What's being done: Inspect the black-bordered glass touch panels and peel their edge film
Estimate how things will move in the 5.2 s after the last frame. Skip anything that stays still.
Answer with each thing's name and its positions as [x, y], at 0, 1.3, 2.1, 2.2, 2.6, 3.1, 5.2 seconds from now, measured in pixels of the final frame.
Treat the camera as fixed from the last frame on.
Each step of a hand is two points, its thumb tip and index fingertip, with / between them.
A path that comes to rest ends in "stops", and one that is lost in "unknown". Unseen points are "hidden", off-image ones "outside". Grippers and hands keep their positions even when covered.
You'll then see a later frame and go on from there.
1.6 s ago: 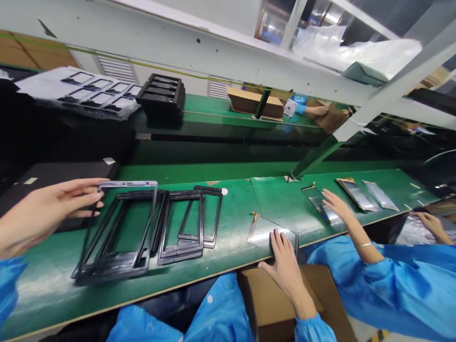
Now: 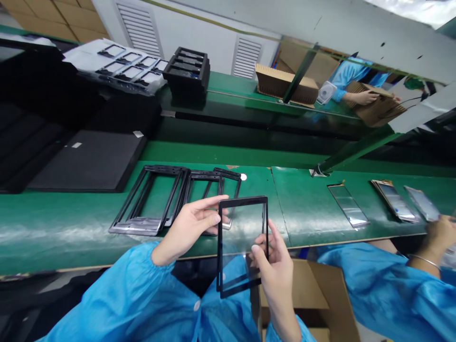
black plastic tablet frame: [242, 243] [245, 260] [245, 243] [244, 245] [235, 253] [245, 264] [54, 157]
black-bordered glass touch panel: [244, 247] [245, 260] [245, 243] [244, 245] [235, 253] [245, 264] [54, 157]
left hand: [225, 215]/[227, 197] [231, 240]/[242, 214] [211, 218]/[208, 200] [217, 220]/[218, 199] [232, 229]/[241, 225] [236, 228]/[233, 217] outside/[1, 148]
right hand: [255, 242]/[267, 220] [255, 232]/[247, 227] [281, 231]/[272, 225] [276, 235]/[271, 227] [267, 237]/[262, 228] [276, 227]/[259, 233] unknown

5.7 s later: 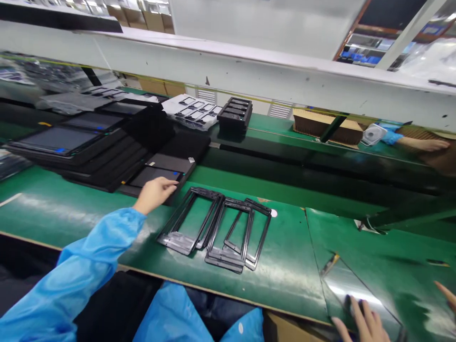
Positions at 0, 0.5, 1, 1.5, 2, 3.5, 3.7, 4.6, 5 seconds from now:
black plastic tablet frame: [189, 220] [189, 217] [263, 268] [273, 273] [271, 275] [272, 281] [273, 283] [273, 291] [272, 309]
black-bordered glass touch panel: hidden [338, 312] [280, 311] [281, 312] [285, 314] [282, 304] [287, 304] [282, 296] [288, 313]
left hand: [178, 185]/[176, 185] [195, 195]/[198, 188] [252, 246]/[259, 230] [255, 250]/[264, 235] [257, 255]/[266, 241] [261, 257]/[265, 239] [262, 260]/[265, 240] [262, 253]/[261, 233] [261, 269]/[263, 251]

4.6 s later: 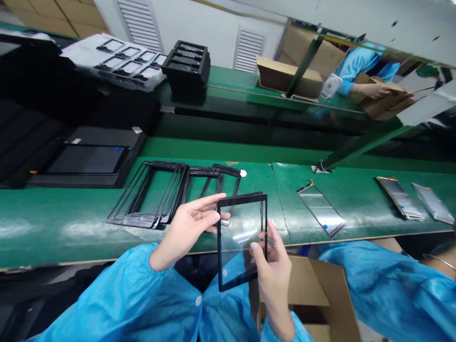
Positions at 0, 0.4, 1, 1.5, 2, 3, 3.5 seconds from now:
black plastic tablet frame: [242, 240] [240, 255] [238, 265] [234, 244] [236, 251] [229, 260] [233, 259]
black-bordered glass touch panel: [242, 243] [240, 255] [238, 265] [234, 244] [236, 251] [229, 260] [233, 259]
left hand: [223, 211]/[224, 195] [224, 226]/[227, 210] [232, 245]/[249, 224] [217, 220]/[210, 205] [222, 223]/[230, 203] [232, 227]/[235, 218] [230, 239]/[240, 219]
right hand: [255, 241]/[266, 221] [272, 222]/[267, 211] [252, 233]/[245, 230] [284, 227]/[273, 239] [274, 237]/[269, 231] [274, 225]/[258, 231] [272, 225]/[254, 221]

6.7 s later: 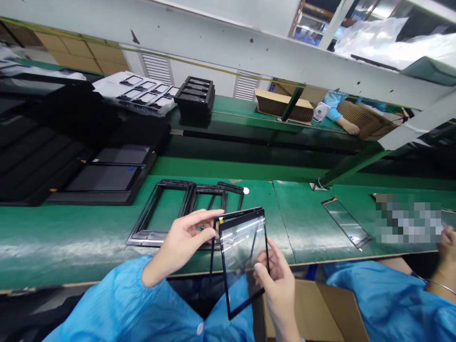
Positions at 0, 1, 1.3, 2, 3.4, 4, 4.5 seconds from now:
black plastic tablet frame: [237, 243] [245, 257] [245, 262] [245, 280] [241, 263] [241, 262] [245, 272]
black-bordered glass touch panel: [244, 263] [245, 258] [246, 260] [247, 278] [243, 261] [242, 261] [247, 271]
left hand: [219, 228]/[224, 213] [226, 228]/[227, 210] [230, 233]/[231, 217] [235, 265]/[251, 241] [228, 240]/[236, 231] [245, 245]/[257, 237] [238, 238]/[239, 234]
right hand: [257, 260]/[265, 240] [258, 260]/[267, 241] [272, 253]/[281, 232] [247, 252]/[243, 244] [277, 251]/[273, 247] [272, 248]/[258, 235] [281, 240]/[262, 255]

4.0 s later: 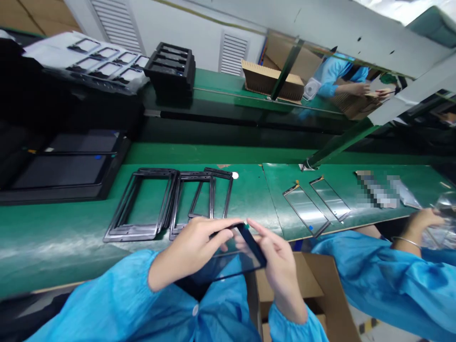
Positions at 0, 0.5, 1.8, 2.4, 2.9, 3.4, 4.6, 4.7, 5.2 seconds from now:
black plastic tablet frame: [227, 253] [228, 262] [229, 263] [90, 122] [88, 108] [97, 112] stops
black-bordered glass touch panel: [227, 253] [228, 262] [229, 263] [90, 122] [88, 108] [97, 112] stops
black plastic tablet frame: [140, 205] [140, 205] [140, 205] [140, 205] [140, 205] [138, 208] [225, 241] [226, 242] [230, 251]
black-bordered glass touch panel: [306, 209] [306, 209] [306, 209] [306, 209] [306, 209] [288, 220] [237, 255] [237, 252] [235, 250]
left hand: [232, 233]/[245, 224] [224, 227]/[227, 221] [224, 235]/[231, 225] [58, 114]/[44, 107] [57, 83]/[56, 85] [121, 158]/[121, 158] [204, 224]/[211, 208] [205, 227]/[212, 210] [208, 226]/[213, 206]
right hand: [260, 234]/[246, 221] [269, 225]/[250, 241] [257, 234]/[255, 230] unknown

